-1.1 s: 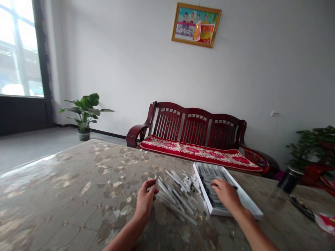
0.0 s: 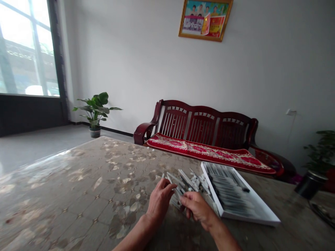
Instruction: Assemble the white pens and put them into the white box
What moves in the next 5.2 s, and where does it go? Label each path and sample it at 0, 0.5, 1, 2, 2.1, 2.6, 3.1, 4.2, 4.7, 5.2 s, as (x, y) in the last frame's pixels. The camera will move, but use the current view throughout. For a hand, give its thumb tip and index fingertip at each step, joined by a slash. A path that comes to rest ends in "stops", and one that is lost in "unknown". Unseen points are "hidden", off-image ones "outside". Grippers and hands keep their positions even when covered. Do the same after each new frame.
white pen: (171, 187) (158, 178) (159, 182) (160, 180) (160, 181) (160, 181) (162, 183) (165, 186) stops
left hand: (173, 192)/(177, 187) (165, 177)/(165, 181) (162, 179)/(162, 182) (161, 180)/(161, 180) (161, 180)/(161, 180) (162, 181)/(162, 182) (164, 182)/(164, 183) (170, 185)/(169, 186) stops

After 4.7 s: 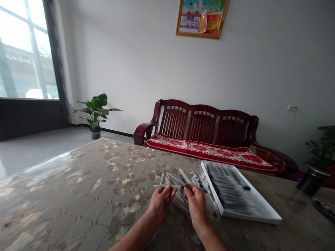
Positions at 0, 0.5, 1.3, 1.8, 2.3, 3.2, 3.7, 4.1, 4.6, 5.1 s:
white pen: (165, 186) (167, 187) (168, 187) (169, 187) (169, 188) (172, 188) (179, 212) (172, 189) (163, 181) (163, 181)
left hand: (171, 185)/(169, 186) (172, 186)/(169, 186) (174, 187)/(171, 188) (175, 186)/(172, 189) (176, 186)/(173, 189) (180, 190)/(176, 189) (185, 199)/(186, 218) (174, 183)/(173, 187) (167, 177)/(164, 182) (167, 178)/(166, 183)
right hand: (185, 186)/(183, 186) (185, 187)/(182, 187) (185, 186)/(183, 195) (185, 187)/(183, 198) (184, 188)/(184, 198) (186, 186)/(189, 200) (188, 191)/(194, 205) (198, 183)/(197, 186) (204, 188)/(197, 187) (199, 187)/(197, 187)

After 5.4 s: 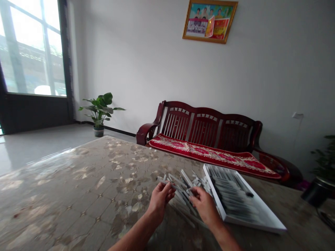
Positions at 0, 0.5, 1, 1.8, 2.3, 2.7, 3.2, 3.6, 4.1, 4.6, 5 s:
white pen: (167, 183) (169, 186) (177, 192) (226, 179) (226, 180) (225, 181) hidden hidden hidden hidden hidden
white pen: hidden hidden hidden hidden hidden hidden hidden hidden (178, 194) (161, 181) (157, 183)
translucent pen cap: (190, 192) (185, 195) (185, 199) hidden hidden hidden hidden hidden hidden hidden hidden
left hand: (172, 181)/(170, 186) (176, 185)/(173, 187) (180, 190)/(177, 190) (169, 183)/(166, 180) (166, 181)/(162, 179) (166, 182)/(162, 180) (168, 190)/(169, 185) (170, 194)/(173, 190) (178, 199)/(184, 197) (169, 181)/(169, 184) (162, 181)/(163, 182)
right hand: (190, 196)/(188, 191) (186, 198)/(183, 194) (186, 200)/(185, 198) (227, 182)/(221, 179) (233, 183)/(228, 181) (233, 182)/(226, 180) (215, 185)/(209, 182) (200, 205)/(197, 204) (186, 202)/(185, 207) (197, 198)/(193, 197) (191, 202)/(186, 201)

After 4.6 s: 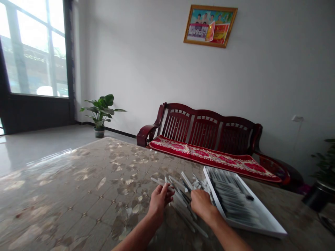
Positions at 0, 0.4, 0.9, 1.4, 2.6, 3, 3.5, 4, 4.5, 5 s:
white pen: (161, 183) (157, 185) (158, 185) (158, 184) (163, 186) (163, 186) (165, 188) (167, 190) stops
black pen refill: (187, 193) (181, 198) (179, 197) (180, 197) hidden hidden hidden hidden hidden hidden
left hand: (169, 183)/(169, 186) (162, 184)/(163, 184) (163, 184)/(163, 185) (162, 183)/(163, 185) (170, 186)/(169, 188) (169, 186)/(169, 188) (171, 189)/(171, 190) (174, 190)/(172, 190) (174, 192)/(173, 192) (179, 191)/(175, 192)
right hand: (197, 201)/(193, 200) (191, 205)/(186, 204) (191, 206)/(186, 206) (193, 204)/(187, 205) (197, 188)/(196, 189) (211, 199)/(208, 202) (190, 196)/(186, 195) (184, 196)/(182, 194) (184, 196)/(182, 194) (185, 193)/(183, 200)

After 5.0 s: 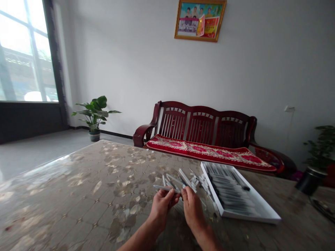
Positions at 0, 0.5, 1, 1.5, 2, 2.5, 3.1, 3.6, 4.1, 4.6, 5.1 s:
white pen: (166, 188) (167, 188) (167, 189) (169, 189) (178, 201) (163, 183) (165, 185) (168, 187) (175, 193) (217, 175) (225, 179)
translucent pen cap: hidden hidden hidden hidden hidden (194, 188) (184, 189) (181, 191) (182, 198) hidden hidden
left hand: (177, 188)/(173, 190) (177, 188)/(174, 191) (178, 189)/(175, 192) (180, 192)/(176, 190) (180, 193)/(180, 202) (169, 181)/(166, 185) (170, 182)/(168, 185) (172, 186)/(170, 186) (175, 188)/(173, 191) (174, 203)/(176, 188) (178, 216)/(175, 191)
right hand: (183, 189)/(181, 196) (182, 189)/(180, 199) (181, 190)/(181, 199) (185, 185)/(184, 201) (194, 184)/(191, 190) (197, 192)/(193, 190) (186, 191)/(182, 189) (185, 193)/(180, 191) (180, 198)/(178, 199) (216, 176)/(212, 175) (234, 183)/(227, 180)

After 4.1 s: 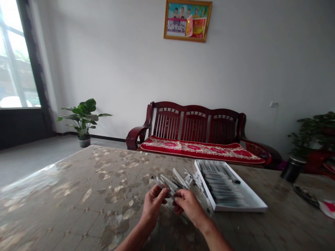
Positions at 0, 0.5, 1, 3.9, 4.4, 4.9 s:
white pen: (169, 192) (209, 172) (217, 174) hidden hidden hidden
left hand: (168, 188)/(167, 191) (168, 203)/(170, 187) (173, 215)/(170, 190) (159, 189)/(157, 187) (181, 206)/(179, 202) (195, 217)/(219, 231)
right hand: (174, 197)/(172, 198) (208, 173)/(204, 172) (225, 177)/(219, 175) unknown

